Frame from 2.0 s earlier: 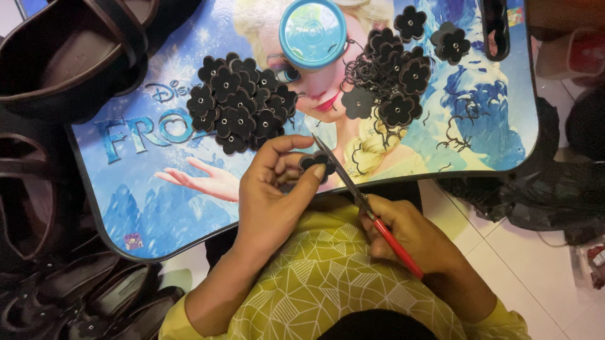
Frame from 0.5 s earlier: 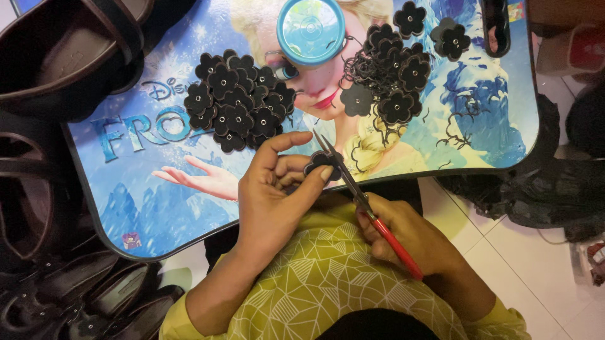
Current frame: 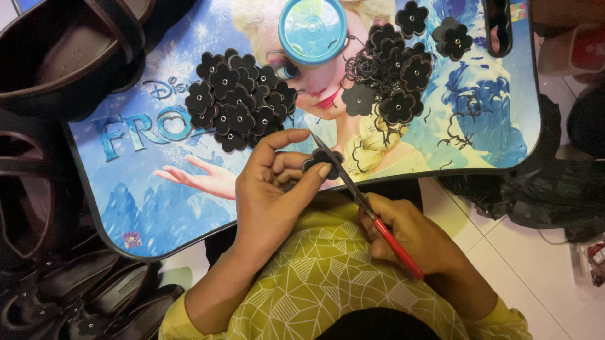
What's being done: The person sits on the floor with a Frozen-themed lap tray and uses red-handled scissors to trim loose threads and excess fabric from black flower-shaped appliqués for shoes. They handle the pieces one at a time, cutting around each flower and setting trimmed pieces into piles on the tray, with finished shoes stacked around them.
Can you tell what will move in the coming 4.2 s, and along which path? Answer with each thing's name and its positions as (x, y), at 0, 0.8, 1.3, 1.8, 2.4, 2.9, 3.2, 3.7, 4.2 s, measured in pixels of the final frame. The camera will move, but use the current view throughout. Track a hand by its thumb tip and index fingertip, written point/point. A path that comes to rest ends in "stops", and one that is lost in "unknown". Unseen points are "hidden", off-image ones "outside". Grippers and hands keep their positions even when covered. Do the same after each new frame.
black flower appliqué: (321, 165) (338, 174) (343, 176) (342, 177) (334, 178) (327, 176) (321, 173) (314, 169) (315, 161)
left hand: (324, 171)/(306, 134) (338, 177)/(324, 145) (346, 181)/(339, 159) (343, 181)/(336, 158) (338, 180)/(332, 160) (328, 178)/(321, 156) (323, 174)/(316, 153) (315, 170)/(307, 146) (316, 168)/(301, 134)
right hand: (376, 253)/(372, 228) (376, 246)/(352, 220) (381, 246)/(344, 216) (375, 241)/(351, 219) (372, 247)/(358, 218) (375, 248)/(366, 225) (373, 251)/(368, 225) (372, 254)/(373, 228) (369, 252)/(361, 225)

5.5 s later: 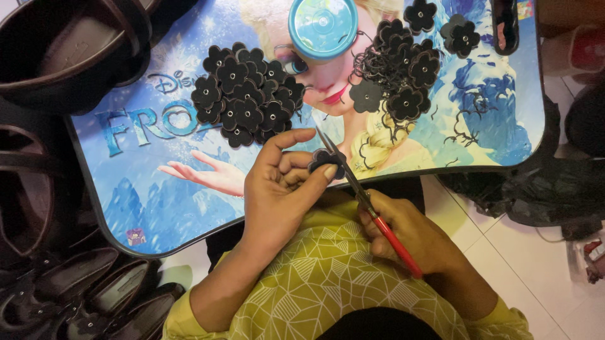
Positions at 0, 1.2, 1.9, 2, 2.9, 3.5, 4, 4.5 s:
black flower appliqué: (327, 165) (342, 175) (342, 174) (341, 174) (335, 174) (325, 170) (320, 165) (333, 168)
left hand: (328, 173)/(312, 134) (343, 178)/(336, 154) (346, 178)/(338, 158) (344, 178)/(337, 158) (336, 178)/(331, 155) (327, 175)/(321, 150) (319, 169)/(311, 144) (334, 176)/(322, 150)
right hand: (378, 249)/(371, 224) (375, 239)/(351, 216) (377, 242)/(351, 210) (376, 243)/(351, 207) (378, 247)/(369, 221) (379, 250)/(376, 227) (377, 252)/(377, 231) (374, 249)/(353, 213)

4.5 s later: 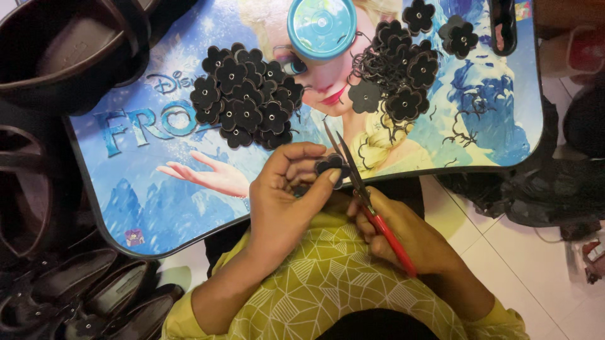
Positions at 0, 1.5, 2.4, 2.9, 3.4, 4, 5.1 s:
black flower appliqué: (332, 169) (325, 167) (330, 170) (336, 175) (342, 177) (341, 178) (337, 179)
left hand: (333, 176)/(321, 151) (324, 172)/(312, 143) (328, 173)/(318, 145) (333, 177)/(325, 150) (342, 181)/(337, 160) (341, 183)/(336, 163) (336, 183)/(331, 160)
right hand: (373, 250)/(352, 214) (378, 250)/(376, 226) (384, 247)/(357, 225) (379, 251)/(356, 217) (366, 240)/(354, 215) (376, 245)/(353, 214) (374, 247)/(364, 221)

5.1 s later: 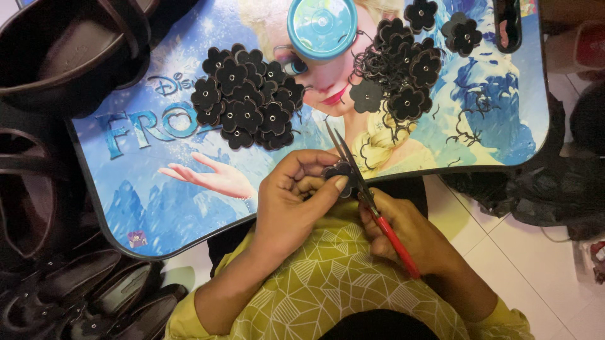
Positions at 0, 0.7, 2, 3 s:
black flower appliqué: (339, 178) (330, 174) (334, 172) (324, 170)
left hand: (338, 183)/(334, 160) (330, 178)/(322, 155) (333, 176)/(325, 152) (324, 173)/(312, 144)
right hand: (377, 247)/(367, 221) (381, 249)/(376, 225) (381, 249)/(366, 222) (377, 254)/(378, 228)

